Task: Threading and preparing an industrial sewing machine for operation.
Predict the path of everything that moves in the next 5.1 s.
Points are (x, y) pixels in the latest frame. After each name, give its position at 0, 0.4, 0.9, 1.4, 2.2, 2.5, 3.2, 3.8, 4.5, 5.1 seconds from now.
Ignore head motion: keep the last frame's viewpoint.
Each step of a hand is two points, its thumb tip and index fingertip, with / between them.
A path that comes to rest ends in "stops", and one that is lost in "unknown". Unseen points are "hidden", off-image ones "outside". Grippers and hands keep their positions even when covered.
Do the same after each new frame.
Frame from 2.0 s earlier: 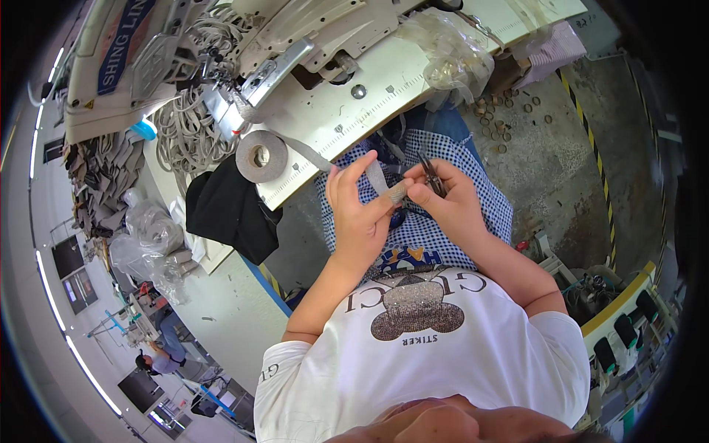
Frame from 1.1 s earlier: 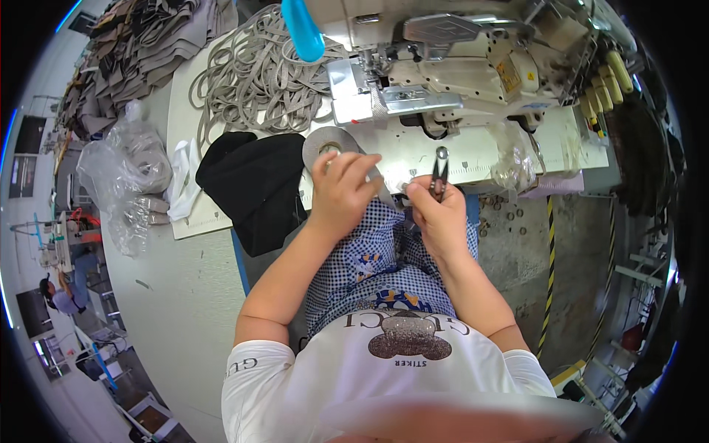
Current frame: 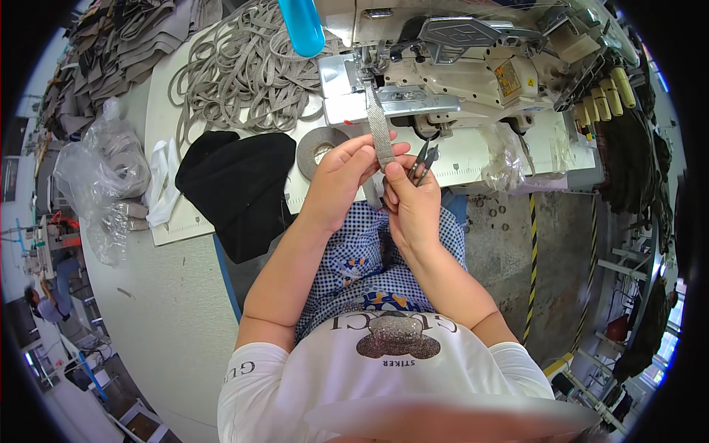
roll of grey fabric tape: (321, 153) (321, 153) (321, 153) (321, 153) (321, 153) (327, 156) (458, 277) (501, 285) (567, 303) (598, 429)
grey fabric tape strip: (380, 135) (378, 134) (377, 127) (376, 128) (362, 149) (372, 159) (366, 184) (406, 207) (430, 247) (482, 293)
left hand: (371, 146)/(393, 135) (376, 147)/(393, 135) (386, 149)/(394, 135) (382, 143)/(401, 144) (353, 152)/(374, 158) (333, 183)/(325, 154) (396, 242)/(395, 236) (422, 222)/(424, 214) (378, 211)/(384, 213) (397, 211)/(406, 212)
right hand: (393, 163)/(394, 162) (394, 162)/(394, 164) (394, 163)/(392, 166) (390, 167)/(389, 169) (434, 167)/(434, 148) (431, 193)/(431, 178) (460, 294)/(457, 284) (514, 290)/(504, 281) (570, 311)/(570, 306) (605, 419)/(604, 421)

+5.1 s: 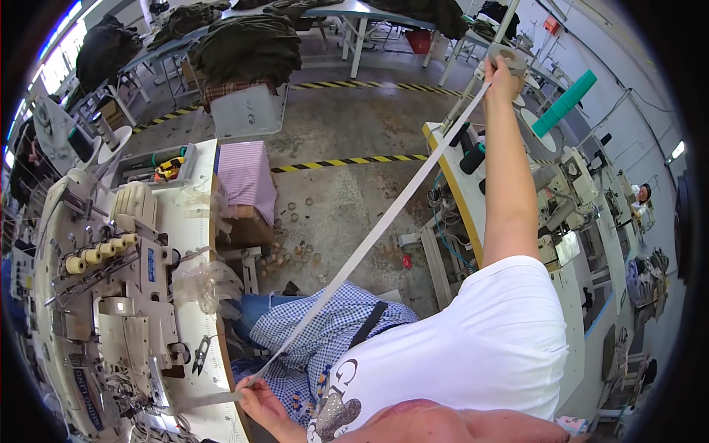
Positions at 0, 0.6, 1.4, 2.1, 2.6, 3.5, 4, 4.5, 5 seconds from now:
roll of grey fabric tape: (507, 62) (275, 320) (287, 326) (296, 331) (295, 341) (292, 334) (294, 325) (302, 324) (293, 342)
grey fabric tape strip: (327, 293) (214, 384) (220, 380) (224, 382) (225, 383) (220, 376) (223, 367) (220, 383) (205, 390)
small cardboard tape core: hidden (512, 90) (505, 72) (365, 51) (296, 255) hidden hidden hidden hidden
left hand: (241, 391)/(245, 378) (264, 328)/(256, 316) (282, 329)/(278, 323) (289, 335)/(283, 330) (287, 340)/(281, 335) (281, 330)/(277, 326) (289, 323)/(278, 317) (299, 319)/(286, 306) (299, 333)/(289, 323)
right hand: (495, 56)/(498, 56) (298, 318)/(287, 310) (505, 80)/(516, 61) (354, 71)/(363, 62) (285, 262)/(289, 259) (292, 272)/(295, 271) (281, 273)/(275, 275) (296, 298)/(281, 292) (287, 316)/(268, 319)

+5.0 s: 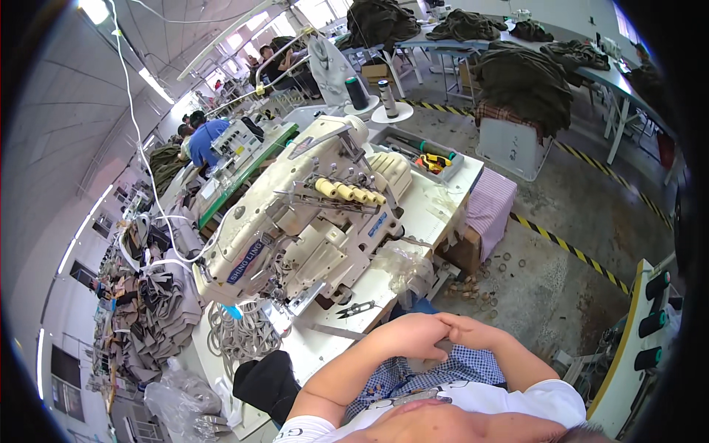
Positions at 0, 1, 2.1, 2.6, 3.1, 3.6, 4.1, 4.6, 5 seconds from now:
grey fabric tape strip: (336, 331) (521, 317) (532, 348) (539, 327) (538, 321) (536, 318) (532, 313) (487, 286) (503, 298)
left hand: (438, 357)/(439, 344) (439, 333)/(447, 314) (428, 351)/(442, 334) (435, 356)/(444, 339) (432, 358)/(444, 341) (429, 358)/(442, 344) (429, 361)/(441, 348) (426, 368)/(433, 354) (429, 363)/(435, 350)

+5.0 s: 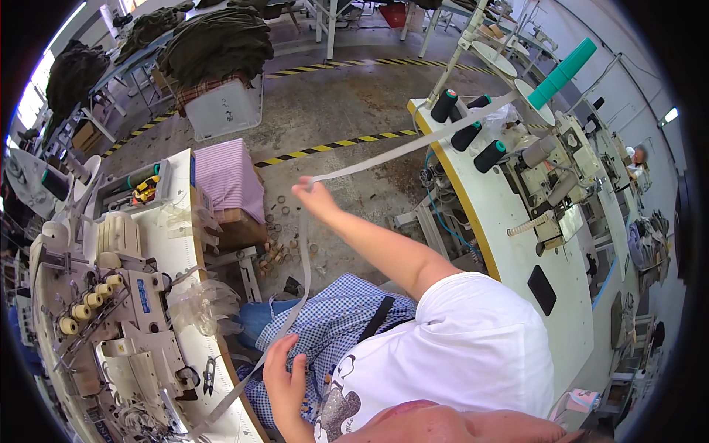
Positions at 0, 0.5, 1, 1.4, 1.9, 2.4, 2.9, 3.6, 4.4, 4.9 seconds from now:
grey fabric tape strip: (304, 238) (367, 254) (359, 231) (358, 229) (353, 187) (336, 237) (281, 200) (255, 358) (197, 415) (194, 427)
left hand: (303, 355)/(294, 341) (308, 349)/(304, 331) (321, 352)/(315, 337) (320, 353)/(317, 337) (322, 357)/(318, 341) (323, 356)/(318, 342) (296, 352)/(294, 339) outside/(234, 436) (161, 421)/(160, 413) (152, 429)/(142, 420)
right hand: (294, 186)/(298, 185) (489, 109)/(505, 105) (503, 94)/(504, 95) (520, 19)/(509, 15) (423, 33)/(422, 29) (259, 84)/(255, 72) (219, 282)/(216, 278) (265, 282)/(267, 279) (202, 428)/(215, 429) (198, 424)/(211, 428)

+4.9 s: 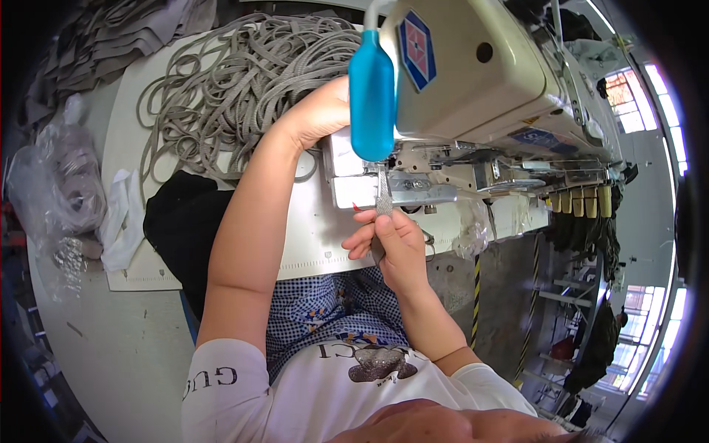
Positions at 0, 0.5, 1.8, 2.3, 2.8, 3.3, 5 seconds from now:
left hand: (382, 113)/(389, 98) (390, 101)/(393, 93) (387, 113)/(391, 106) (382, 111)/(390, 108) (388, 112)/(394, 110) (391, 113)/(395, 111) (399, 97)/(399, 108)

